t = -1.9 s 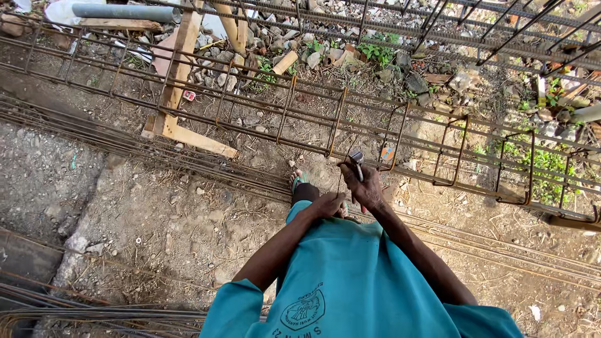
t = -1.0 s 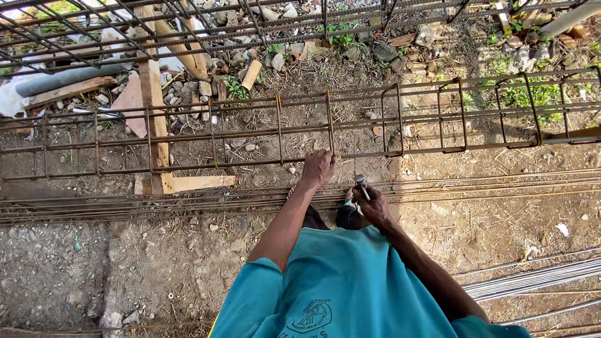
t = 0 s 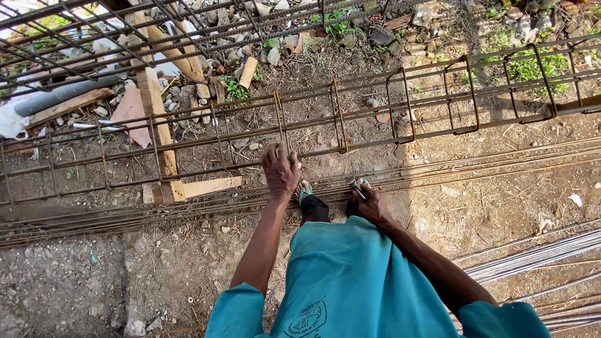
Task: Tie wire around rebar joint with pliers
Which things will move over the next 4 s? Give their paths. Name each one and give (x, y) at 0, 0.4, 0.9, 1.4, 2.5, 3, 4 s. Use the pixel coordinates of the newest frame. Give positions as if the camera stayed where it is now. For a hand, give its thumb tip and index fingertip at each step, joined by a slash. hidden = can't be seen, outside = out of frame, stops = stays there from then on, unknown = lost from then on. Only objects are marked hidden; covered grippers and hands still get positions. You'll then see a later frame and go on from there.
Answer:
red-handled tying pliers: (361, 192) (369, 191) (356, 161) (361, 167) (359, 162) (357, 162) (355, 166)
left hand: (293, 151)/(283, 141) (349, 147)/(341, 151) (338, 148)/(334, 141) (335, 139)/(336, 145) (347, 145)/(344, 151) (350, 151)/(350, 148) (344, 143)/(339, 142)
right hand: (353, 193)/(354, 189) (368, 192)/(367, 192) (357, 163)/(354, 157) (348, 156)/(347, 153) (347, 150)/(350, 157) (349, 152)/(350, 157) (345, 155)/(346, 158)

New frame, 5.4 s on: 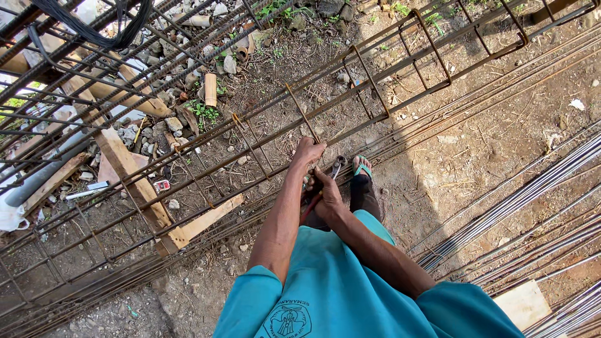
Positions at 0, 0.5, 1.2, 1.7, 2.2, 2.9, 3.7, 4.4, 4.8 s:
red-handled tying pliers: (324, 184) (319, 177) (334, 176) (332, 180) (332, 181) (333, 184) (339, 192) (345, 180) (349, 179)
left hand: (321, 150)/(318, 152) (321, 147)/(316, 154) (323, 145)/(319, 154) (321, 167)/(319, 162) (319, 171)/(320, 166) (320, 171)/(321, 165) (349, 161)/(321, 163) (341, 153)/(353, 154) (355, 157)/(358, 170)
right hand: (313, 167)/(309, 171) (311, 162)/(309, 172) (320, 168)/(320, 180) (326, 183)/(328, 171) (330, 190)/(325, 176) (329, 192)/(323, 173) (327, 191)/(334, 172) (347, 210)/(348, 208) (348, 212)/(355, 203)

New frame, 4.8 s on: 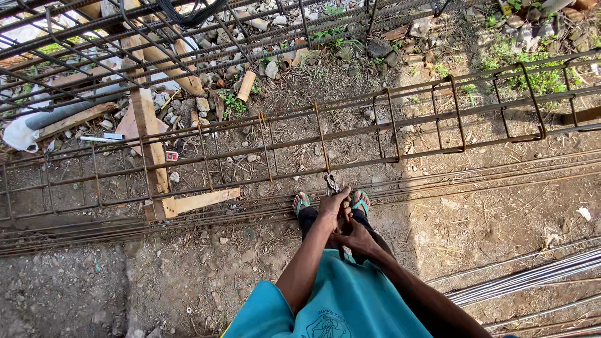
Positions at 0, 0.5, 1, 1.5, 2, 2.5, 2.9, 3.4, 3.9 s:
red-handled tying pliers: (340, 205) (339, 200) (363, 175) (391, 170) (387, 176) (379, 188) (464, 175) (352, 197) (336, 208)
thin black tie wire: hidden hidden hidden hidden hidden (357, 239) (352, 253) (321, 225) (310, 196)
left hand: (351, 186)/(350, 200) (351, 188)/(348, 199) (353, 168)/(359, 154) (353, 173)/(361, 167) (336, 190)/(355, 192) (336, 210)/(360, 218) (309, 201)/(332, 213) (278, 160)/(303, 170) (270, 148)/(289, 153)
right hand: (328, 235)/(337, 229) (331, 234)/(339, 234) (364, 209)/(363, 194) (374, 208)/(375, 185) (375, 227)/(370, 174) (372, 207)/(362, 190) (423, 196)/(428, 157) (335, 202)/(329, 200) (336, 210)/(331, 211)

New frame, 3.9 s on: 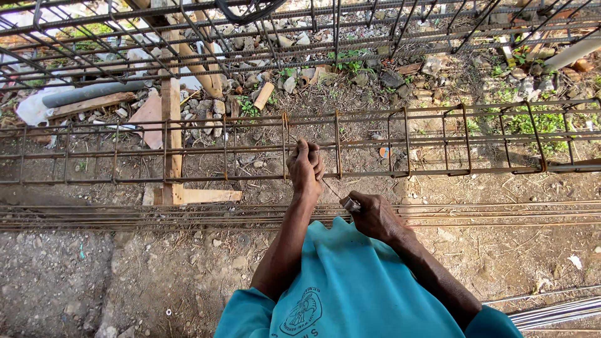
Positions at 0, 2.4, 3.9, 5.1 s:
red-handled tying pliers: (355, 206) (370, 175) (360, 141) (361, 120)
thin black tie wire: (332, 191) (395, 242) (334, 107) (337, 98)
left hand: (300, 141)/(317, 147) (261, 280)/(292, 270) (332, 95)/(330, 102) (339, 98)/(340, 98)
right hand: (354, 208)/(350, 208) (365, 176)/(366, 183) (343, 122)/(343, 123) (343, 105)/(346, 107)

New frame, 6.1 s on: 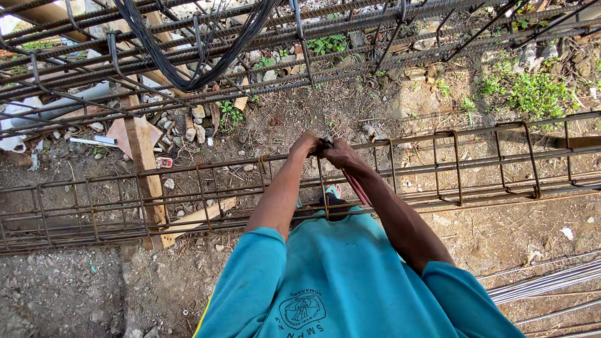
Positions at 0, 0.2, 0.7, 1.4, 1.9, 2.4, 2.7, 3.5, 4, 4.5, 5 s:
red-handled tying pliers: (347, 173) (346, 173) (347, 174) (347, 169) (346, 167) (344, 168) (344, 169) (319, 142) (333, 132) (345, 173) (346, 131)
thin black tie wire: hidden hidden hidden (313, 151) (308, 149) (307, 150) (304, 153) (311, 154) (316, 155) (294, 164) (403, 199)
left hand: (325, 143)/(317, 142) (322, 143)/(315, 143) (326, 140)/(319, 143) (318, 151)/(320, 148) (301, 166)/(315, 142) (311, 161)/(318, 147) (315, 153)/(316, 149) (310, 156)/(306, 144) (313, 156)/(301, 137) (311, 155)/(309, 141) (312, 157)/(316, 142)
right hand: (320, 156)/(322, 157) (321, 156)/(323, 158) (322, 157)/(326, 160) (318, 153)/(324, 156) (318, 152)/(324, 154) (319, 152)/(325, 153) (318, 152)/(324, 153) (310, 153)/(315, 154) (330, 142)/(331, 140) (318, 158)/(322, 159) (360, 139)/(346, 126)

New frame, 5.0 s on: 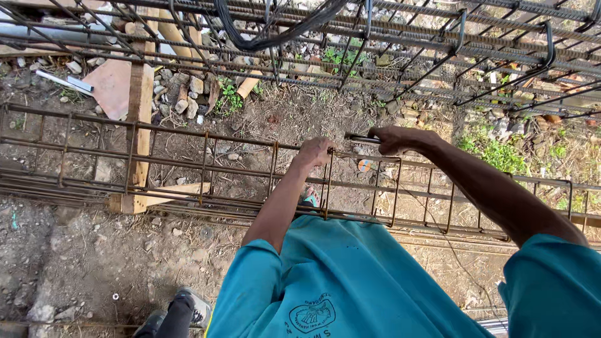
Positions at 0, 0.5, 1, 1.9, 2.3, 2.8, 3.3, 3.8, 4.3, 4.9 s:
red-handled tying pliers: (374, 140) (374, 125) (373, 137) (385, 155) (374, 148) (372, 144) (382, 157) (387, 154) (379, 135) (382, 139)
thin black tie wire: (427, 211) (434, 211) (412, 195) hidden hidden hidden (497, 224) (497, 224) hidden hidden
left hand: (327, 158)/(335, 144) (328, 157)/(327, 149) (328, 157)/(330, 148) (368, 153)/(360, 139) (364, 153)/(362, 128) (366, 157)/(368, 139) (370, 161)/(379, 143) (377, 161)/(384, 137) (378, 148)/(373, 133) (379, 154)/(379, 129)
right hand: (387, 150)/(373, 136) (373, 137)/(364, 132) (365, 149)/(369, 145) (363, 168)/(370, 153) (387, 151)/(396, 149) (386, 156)/(386, 130) (399, 169)/(394, 165) (395, 161)/(400, 165) (404, 133)/(393, 122) (398, 150)/(392, 129)

